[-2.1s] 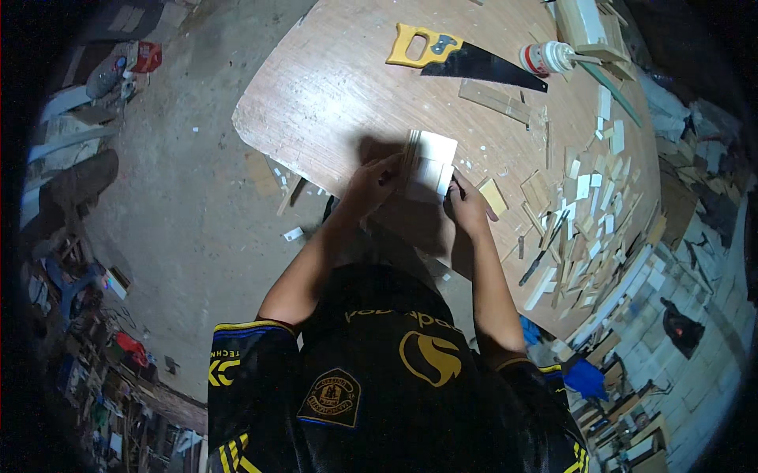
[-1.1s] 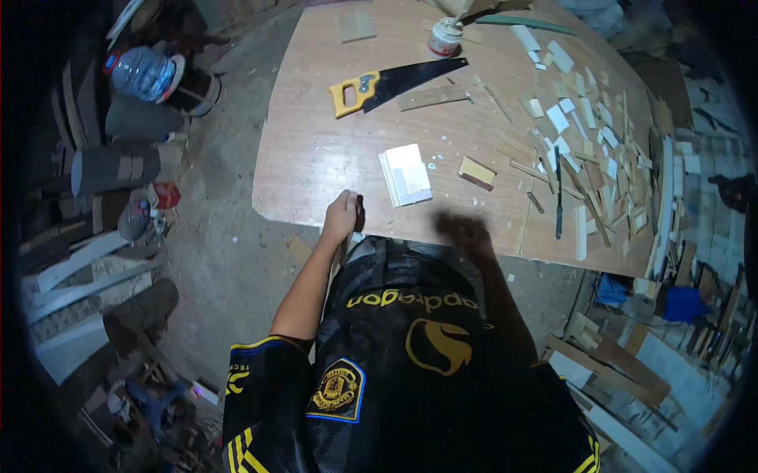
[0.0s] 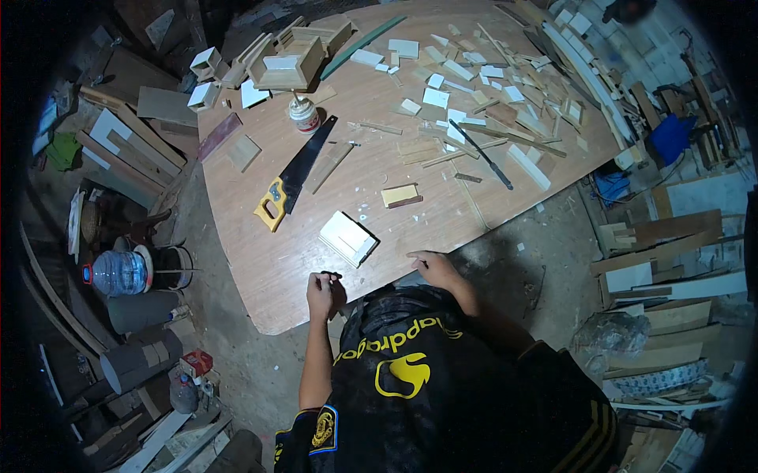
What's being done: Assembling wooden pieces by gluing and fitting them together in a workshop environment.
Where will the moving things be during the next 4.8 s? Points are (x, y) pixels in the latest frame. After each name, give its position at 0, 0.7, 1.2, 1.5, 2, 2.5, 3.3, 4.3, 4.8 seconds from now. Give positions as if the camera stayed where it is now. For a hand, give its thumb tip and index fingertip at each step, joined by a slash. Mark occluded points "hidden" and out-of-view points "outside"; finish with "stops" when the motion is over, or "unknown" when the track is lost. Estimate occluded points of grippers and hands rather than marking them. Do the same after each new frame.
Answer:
pale layered wooden strip: (338, 252) (338, 252) (338, 252) (323, 267) (380, 257) (416, 199) (513, 262) (587, 299) (586, 257)
left hand: (326, 274)/(326, 278) (359, 278)/(317, 241) (363, 272)/(322, 237) (348, 278)/(306, 256) (389, 288)/(354, 224) (364, 258)/(355, 227) (494, 252)/(494, 251) (578, 295)/(574, 291) (576, 253)/(569, 257)
right hand: (416, 262)/(409, 253) (436, 260)/(429, 250) (435, 258)/(426, 248) (433, 252)/(424, 243) (374, 254)/(363, 246) (411, 216)/(409, 210) (507, 299)/(505, 285) (565, 315)/(558, 311) (570, 275)/(564, 273)

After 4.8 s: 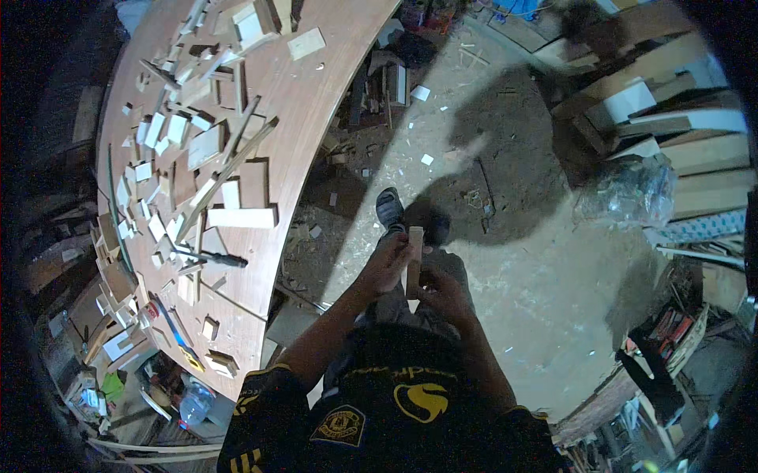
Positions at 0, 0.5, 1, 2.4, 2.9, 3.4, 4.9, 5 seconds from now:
pale layered wooden strip: (415, 266) (437, 235) (432, 249) (461, 147) (443, 158) (463, 170) (470, 213) (461, 214)
thin wooden stick: (388, 97) (388, 97) (378, 95) (468, 82) (514, 47) (600, 60) (535, 150) hidden
left hand: (411, 245)/(416, 243) (393, 180)/(389, 177) (389, 127)/(385, 121) (439, 166)/(441, 159) (440, 160)/(434, 151) (418, 158)/(423, 148) (427, 189)/(422, 182) (430, 199)/(424, 189)
right hand: (413, 288)/(415, 275) (431, 249)/(432, 248) (434, 260)/(439, 257) (454, 169)/(464, 153) (459, 189)/(466, 161) (466, 216)/(473, 184) (480, 249)/(481, 225) (476, 250)/(478, 230)

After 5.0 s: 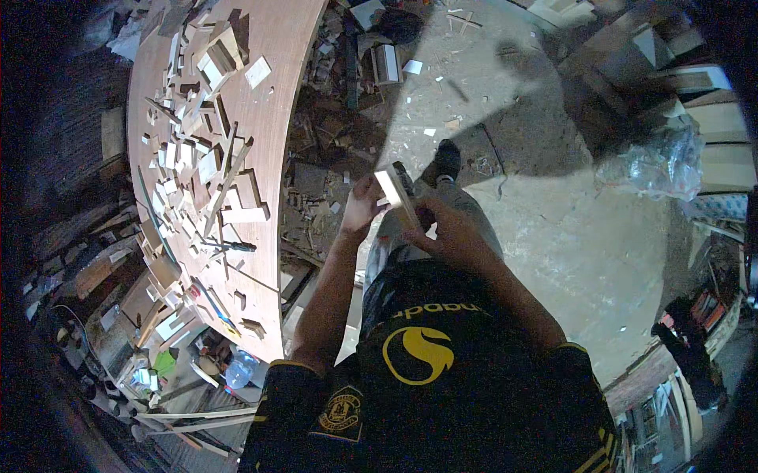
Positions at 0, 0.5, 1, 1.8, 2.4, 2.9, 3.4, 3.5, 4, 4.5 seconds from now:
pale layered wooden strip: (398, 199) (378, 232) (339, 314) (378, 351) (434, 361) (436, 360) (431, 365) (432, 366) (432, 370) (433, 374)
left hand: (381, 185)/(383, 174) (361, 237)/(380, 226) (336, 312)/(338, 301) (373, 350)/(387, 339) (435, 376)/(433, 360) (412, 375)/(418, 370) (423, 379)/(424, 379) (422, 380)/(425, 381) (419, 381)/(427, 377) (425, 382)/(429, 378)
right hand: (408, 233)/(418, 211) (392, 261)/(402, 243) (381, 331)/(375, 313) (416, 357)/(414, 341) (458, 364)/(454, 351) (451, 371)/(448, 362) (448, 375)/(444, 365) (448, 376)/(444, 366) (449, 380)/(443, 369) (450, 383)/(444, 372)

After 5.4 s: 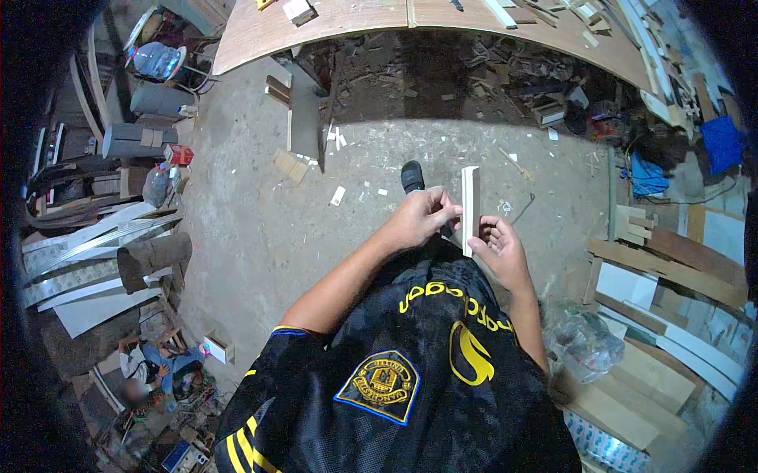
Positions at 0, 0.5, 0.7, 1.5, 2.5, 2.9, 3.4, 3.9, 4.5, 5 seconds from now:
pale layered wooden strip: (470, 210) (467, 207) (469, 206) (466, 207) (492, 200) (495, 201) (494, 203) (486, 208) (480, 207) (479, 218)
left hand: (459, 210)/(447, 217) (452, 207)/(441, 216) (447, 198)/(437, 213) (464, 203)/(461, 199) (454, 172)/(460, 179) (471, 179)/(473, 186) (475, 181)/(475, 191) (476, 180)/(475, 176) (467, 188)/(459, 186) (475, 231)/(471, 213)
right hand: (470, 241)/(475, 224) (473, 233)/(467, 214) (480, 230)/(471, 214) (471, 239)/(474, 219) (487, 242)/(490, 209) (494, 241)/(493, 218) (504, 239)/(499, 227) (502, 239)/(498, 228) (505, 231)/(502, 217) (489, 228)/(488, 214)

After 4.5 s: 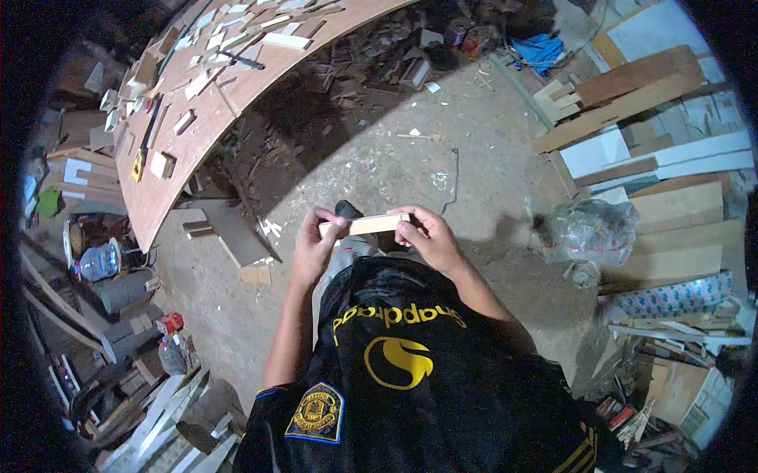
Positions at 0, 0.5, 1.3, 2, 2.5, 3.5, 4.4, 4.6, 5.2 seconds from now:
pale layered wooden strip: (365, 225) (372, 233) (378, 227) (382, 223) (386, 227) (394, 242) (416, 194) (413, 198) (422, 192)
left hand: (342, 220)/(339, 222) (373, 248)/(364, 233) (382, 236)/(377, 228) (383, 232)/(380, 224) (386, 235)/(386, 234) (394, 248)/(390, 249) (412, 207)/(417, 186) (411, 213)/(414, 190) (420, 198)/(422, 184)
right hand: (399, 227)/(391, 217) (386, 235)/(380, 222) (396, 225)/(400, 216) (400, 221)/(403, 213) (401, 230)/(403, 221) (407, 246)/(407, 239) (433, 202)/(439, 188) (432, 200)/(437, 189) (437, 194)/(444, 184)

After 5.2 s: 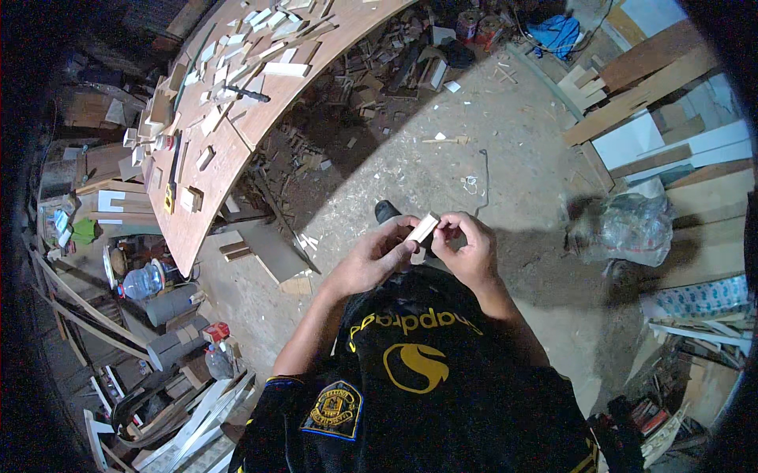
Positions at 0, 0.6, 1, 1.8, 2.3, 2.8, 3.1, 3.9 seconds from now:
pale layered wooden strip: (418, 233) (414, 154) (407, 61) (441, 88) (443, 87) (445, 98) (455, 93) (447, 91)
left hand: (415, 243)/(419, 224) (411, 148)/(425, 146) (406, 62)/(417, 63) (441, 83)/(444, 84) (424, 75)/(428, 78) (426, 80)/(429, 82) (429, 83)/(431, 84) (394, 83)/(395, 85)
right hand: (436, 232)/(442, 222) (430, 162)/(441, 144) (423, 60)/(429, 56) (452, 81)/(459, 75) (440, 90)/(442, 93) (444, 103)/(451, 101) (454, 93)/(456, 98) (445, 96)/(451, 96)

